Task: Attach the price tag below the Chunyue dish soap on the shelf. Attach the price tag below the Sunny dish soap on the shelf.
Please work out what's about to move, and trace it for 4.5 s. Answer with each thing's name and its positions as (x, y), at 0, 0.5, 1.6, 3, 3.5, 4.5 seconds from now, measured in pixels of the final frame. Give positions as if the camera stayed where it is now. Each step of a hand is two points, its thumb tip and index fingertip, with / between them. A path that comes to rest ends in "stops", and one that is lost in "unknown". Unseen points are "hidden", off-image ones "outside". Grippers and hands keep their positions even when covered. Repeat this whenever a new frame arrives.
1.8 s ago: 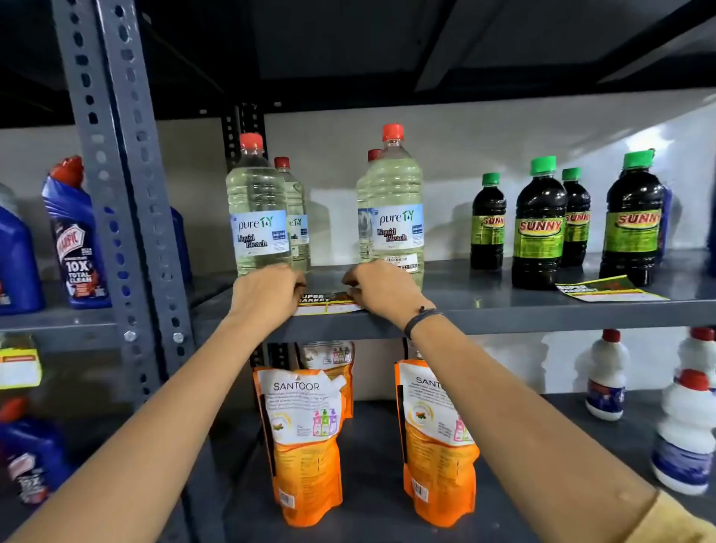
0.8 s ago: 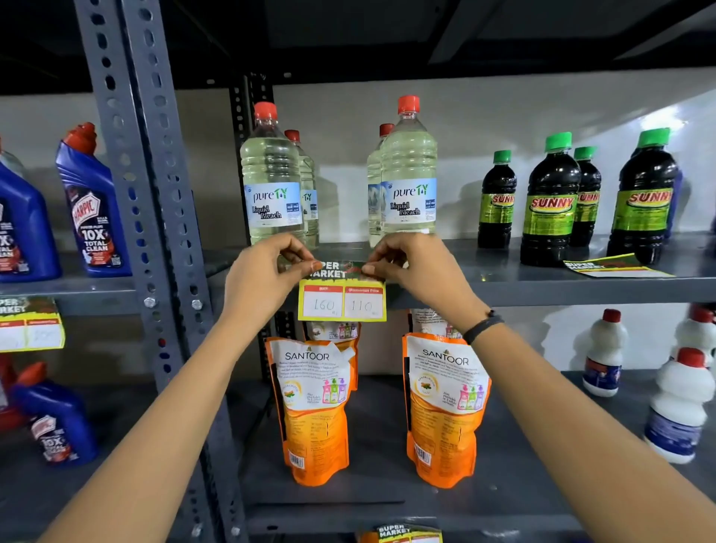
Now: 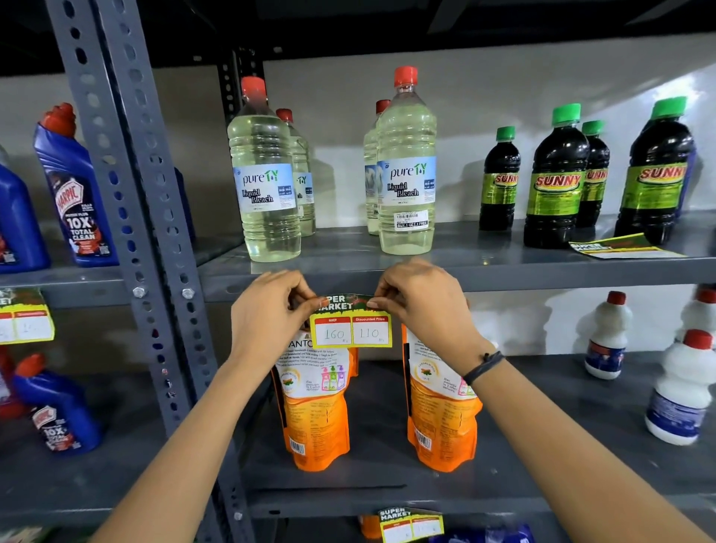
yellow price tag marked 160/110: (351, 321) (350, 315) (351, 303) (463, 297) stops
yellow price tag marked 150/75: (624, 247) (624, 247) (624, 247) (613, 250) (612, 248) (657, 314)
left hand: (326, 300)/(309, 303) (327, 291)/(310, 297) (352, 274)/(333, 268) (587, 228)/(562, 242) (589, 232)/(578, 243) (647, 289)/(636, 287)
right hand: (368, 302)/(384, 297) (366, 293)/(382, 293) (370, 275)/(385, 269) (649, 230)/(664, 238) (636, 233)/(650, 240) (696, 292)/(703, 291)

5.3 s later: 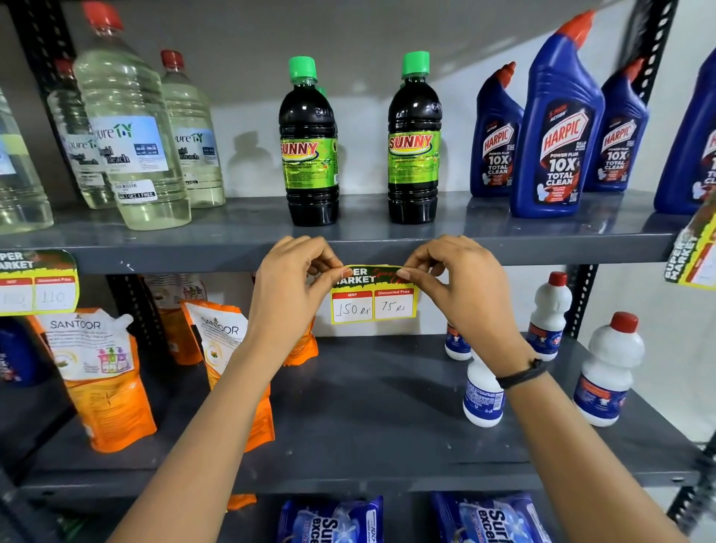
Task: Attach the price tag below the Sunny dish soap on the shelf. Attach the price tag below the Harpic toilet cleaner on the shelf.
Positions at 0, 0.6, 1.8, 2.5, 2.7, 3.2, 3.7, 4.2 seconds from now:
yellow price tag marked 150/75: (374, 293) (376, 273) (355, 275) stops
yellow price tag marked 120/90: (696, 251) (696, 251) (696, 251) outside (713, 241) outside (704, 295) (693, 291)
left hand: (348, 271)/(336, 271) (349, 242)/(337, 243) (459, 254)/(453, 245) (673, 278)/(649, 278) (666, 275)/(658, 276) (684, 250)/(675, 258) (670, 260)/(648, 270) (663, 257)/(639, 271)
right hand: (399, 270)/(408, 271) (402, 241)/(412, 244) (505, 236)/(507, 224) (707, 201)/(710, 175) (699, 194)/(688, 183) (692, 199)/(700, 194) (714, 267)/outside (702, 265)/outside

